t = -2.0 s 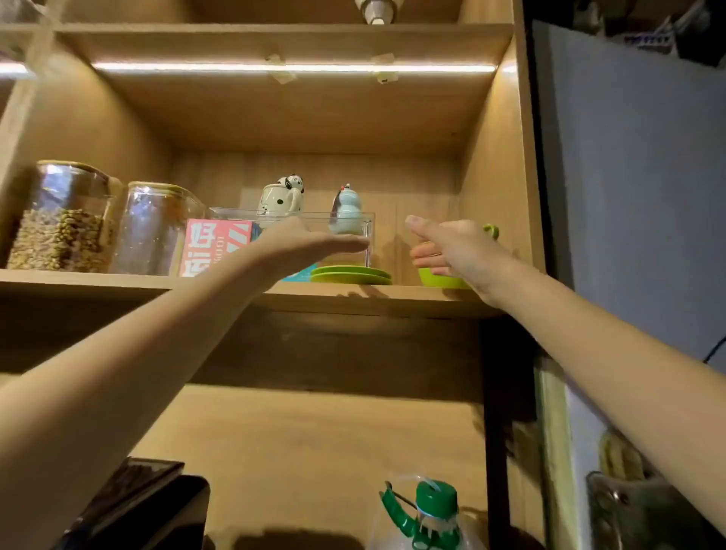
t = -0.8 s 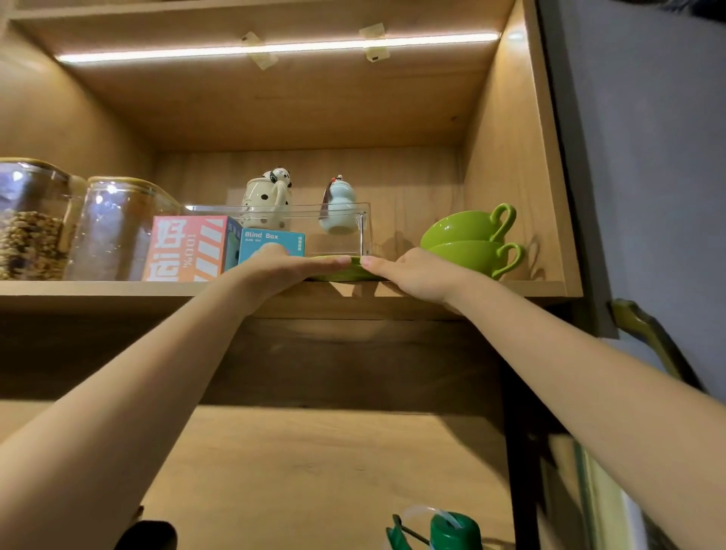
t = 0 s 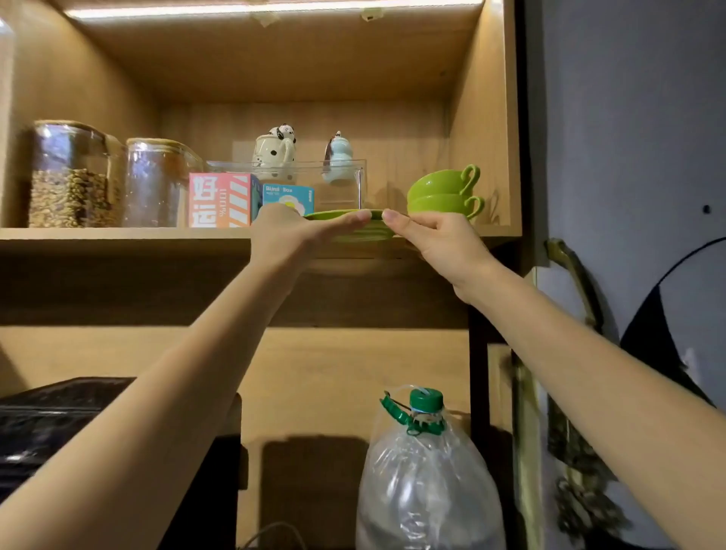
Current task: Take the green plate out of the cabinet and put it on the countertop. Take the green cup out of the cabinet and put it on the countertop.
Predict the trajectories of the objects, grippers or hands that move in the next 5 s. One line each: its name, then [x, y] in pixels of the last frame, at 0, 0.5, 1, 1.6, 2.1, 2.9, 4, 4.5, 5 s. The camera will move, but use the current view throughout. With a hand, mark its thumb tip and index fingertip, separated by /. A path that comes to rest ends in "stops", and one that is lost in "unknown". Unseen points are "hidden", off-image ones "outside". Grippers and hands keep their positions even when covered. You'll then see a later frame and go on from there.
green saucer: [349, 217] [348, 464] outside outside outside outside stops
green saucer: [352, 230] [344, 488] outside outside outside outside stops
left hand: [372, 211]/[330, 222] [372, 488]/[326, 482] outside outside outside outside [464, 407]/[455, 370] [457, 225]/[437, 202] [446, 202]/[419, 183]
right hand: [381, 208]/[388, 225] [384, 487]/[390, 432] outside outside outside outside [484, 426]/[476, 375] [496, 224]/[498, 198] [487, 193]/[486, 189]

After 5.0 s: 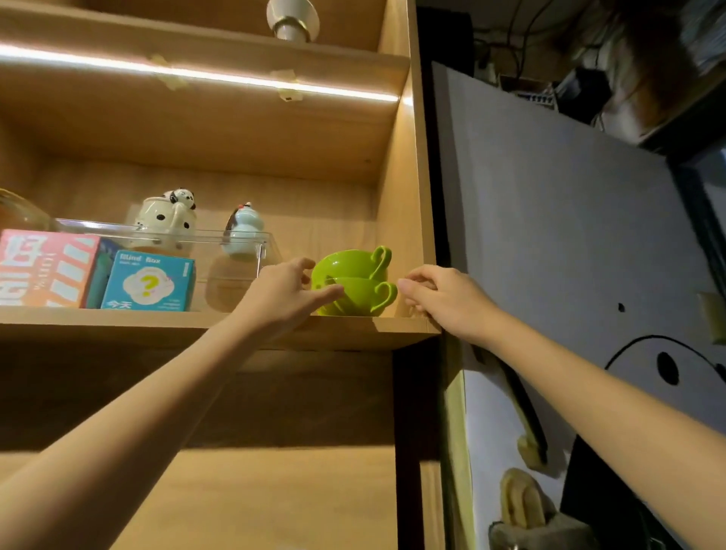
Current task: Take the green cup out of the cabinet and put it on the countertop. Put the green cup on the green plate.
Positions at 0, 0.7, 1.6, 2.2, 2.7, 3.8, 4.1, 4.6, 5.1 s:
green cup: [348, 266] [350, 263] [352, 261] outside hidden hidden hidden hidden hidden
green cup: [353, 296] [351, 296] [351, 316] outside hidden hidden hidden hidden hidden
left hand: [346, 286]/[320, 261] [358, 284]/[325, 311] [376, 308]/[343, 305] outside unknown
right hand: [394, 278]/[398, 273] [387, 277]/[382, 290] [423, 298]/[405, 308] outside unknown

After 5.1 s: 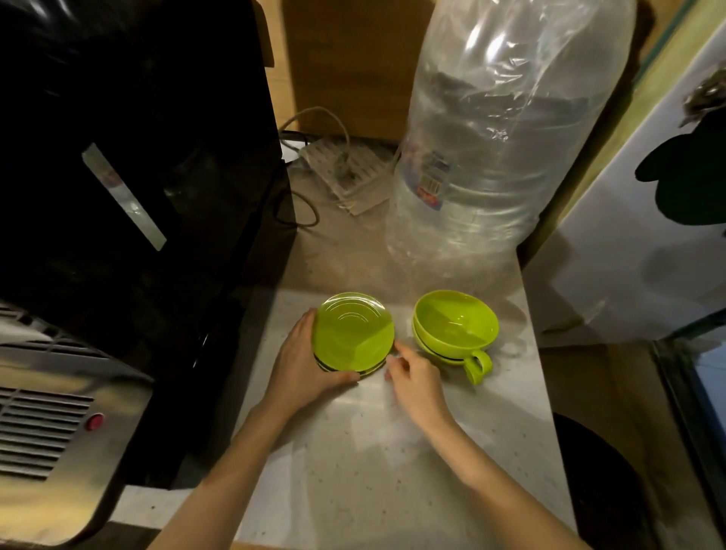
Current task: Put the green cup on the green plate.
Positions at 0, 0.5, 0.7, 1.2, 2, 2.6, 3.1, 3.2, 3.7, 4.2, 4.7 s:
green saucer: [353, 331] [353, 347] [352, 370] [334, 435] [340, 428] stops
green cup: [455, 322] [455, 322] [455, 322] [455, 322] [455, 322] [455, 322] [456, 322] [455, 322] [388, 305] [354, 318] [350, 323]
left hand: [362, 375]/[319, 304] [362, 399]/[319, 319] [360, 427]/[317, 339] [339, 515]/[301, 408] [357, 494]/[319, 385] [443, 350]/[408, 295] [458, 349]/[435, 311] [458, 346]/[435, 307] [388, 351]/[353, 297] [362, 361]/[321, 310] [360, 366]/[316, 313]
right hand: [390, 354]/[388, 337] [395, 365]/[391, 358] [392, 389]/[389, 388] [376, 454]/[392, 475] [382, 442]/[389, 437] [491, 360]/[501, 352] [485, 359]/[476, 361] [486, 358]/[476, 358] [421, 351]/[416, 348] [388, 358]/[387, 352] [385, 365]/[383, 356]

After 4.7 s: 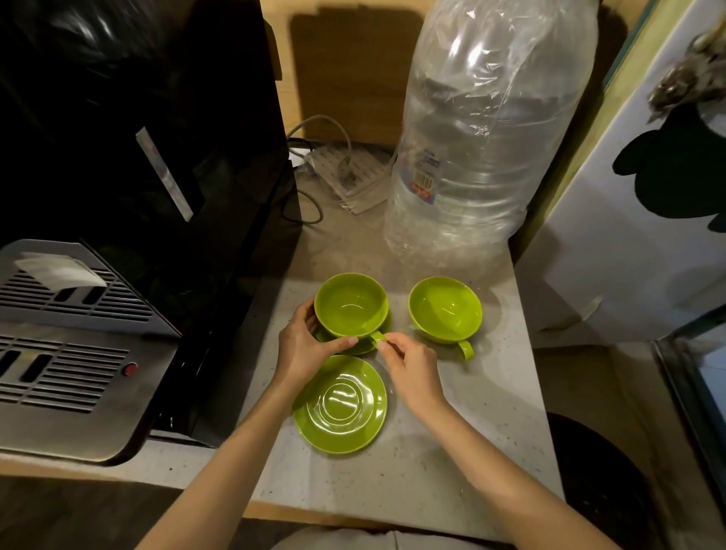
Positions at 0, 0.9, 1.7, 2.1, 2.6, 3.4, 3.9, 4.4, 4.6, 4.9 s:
green saucer: [340, 404] [340, 404] [340, 404] [340, 404] [340, 404] [340, 404] [342, 410] [351, 413] [366, 384] [405, 274]
green cup: [445, 310] [451, 308] [430, 302] [358, 363] [335, 401] [339, 399] [340, 392] [352, 393] [370, 358] [417, 229]
left hand: [359, 342]/[320, 297] [455, 353]/[425, 275] [434, 348]/[403, 268] [380, 417]/[321, 326] [356, 449]/[304, 368] [321, 408]/[287, 364] [304, 419]/[307, 426] [313, 429]/[314, 427] [328, 395]/[331, 397] [357, 272]/[365, 279]
right hand: [382, 341]/[381, 335] [473, 347]/[470, 342] [455, 350]/[446, 340] [399, 411]/[391, 394] [376, 441]/[371, 421] [392, 425]/[386, 413] [386, 409]/[382, 413] [394, 418]/[395, 417] [422, 389]/[417, 386] [474, 267]/[472, 268]

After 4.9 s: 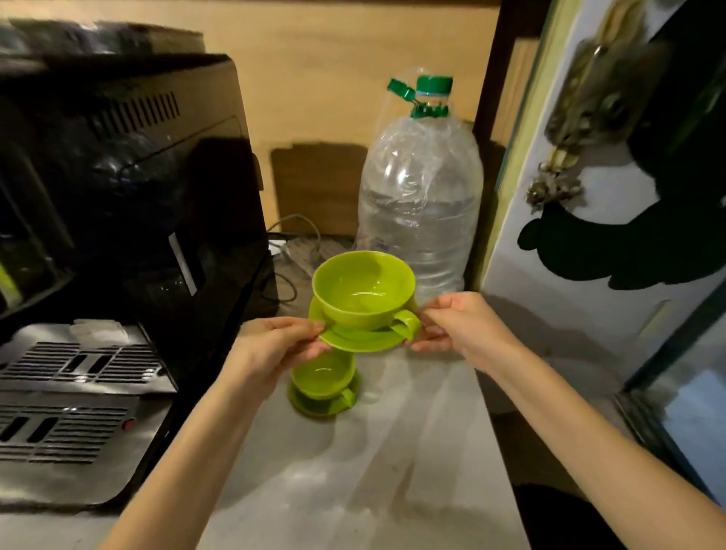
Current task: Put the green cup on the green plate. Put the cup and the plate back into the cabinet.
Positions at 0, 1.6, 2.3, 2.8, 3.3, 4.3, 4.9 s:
green saucer: [363, 329] outside outside outside outside outside outside
green cup: [364, 290] outside outside outside outside outside outside
left hand: [323, 325]/[329, 330] outside unknown
right hand: [409, 317]/[408, 317] outside outside outside outside outside [389, 289]/[388, 296]

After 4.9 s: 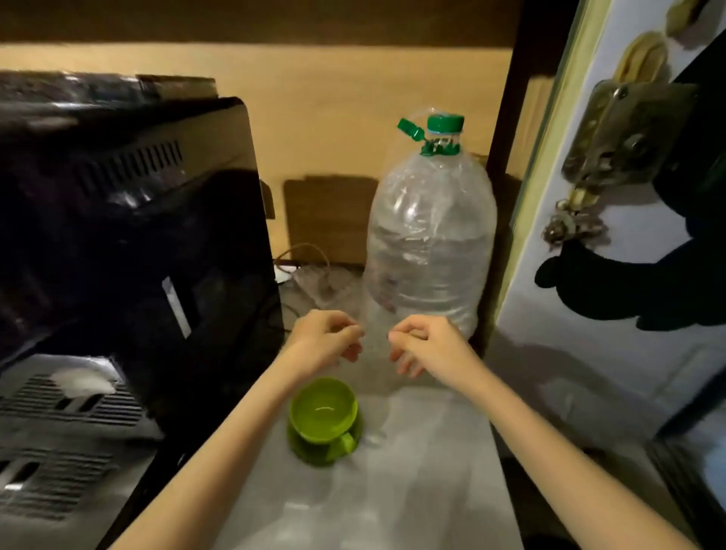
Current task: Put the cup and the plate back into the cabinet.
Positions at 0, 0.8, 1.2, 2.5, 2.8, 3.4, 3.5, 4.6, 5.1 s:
green saucer: [324, 434] [324, 434] [323, 430] [387, 110] outside outside outside outside outside
green cup: [323, 412] [323, 412] [321, 410] [391, 73] outside outside outside outside outside
left hand: [359, 328]/[364, 339] [291, 443]/[296, 454] [295, 448]/[295, 450] [344, 111]/[353, 118] outside outside outside outside outside
right hand: [392, 336]/[390, 345] [365, 433]/[365, 438] [355, 438]/[358, 430] [444, 126]/[434, 114] outside outside outside outside outside

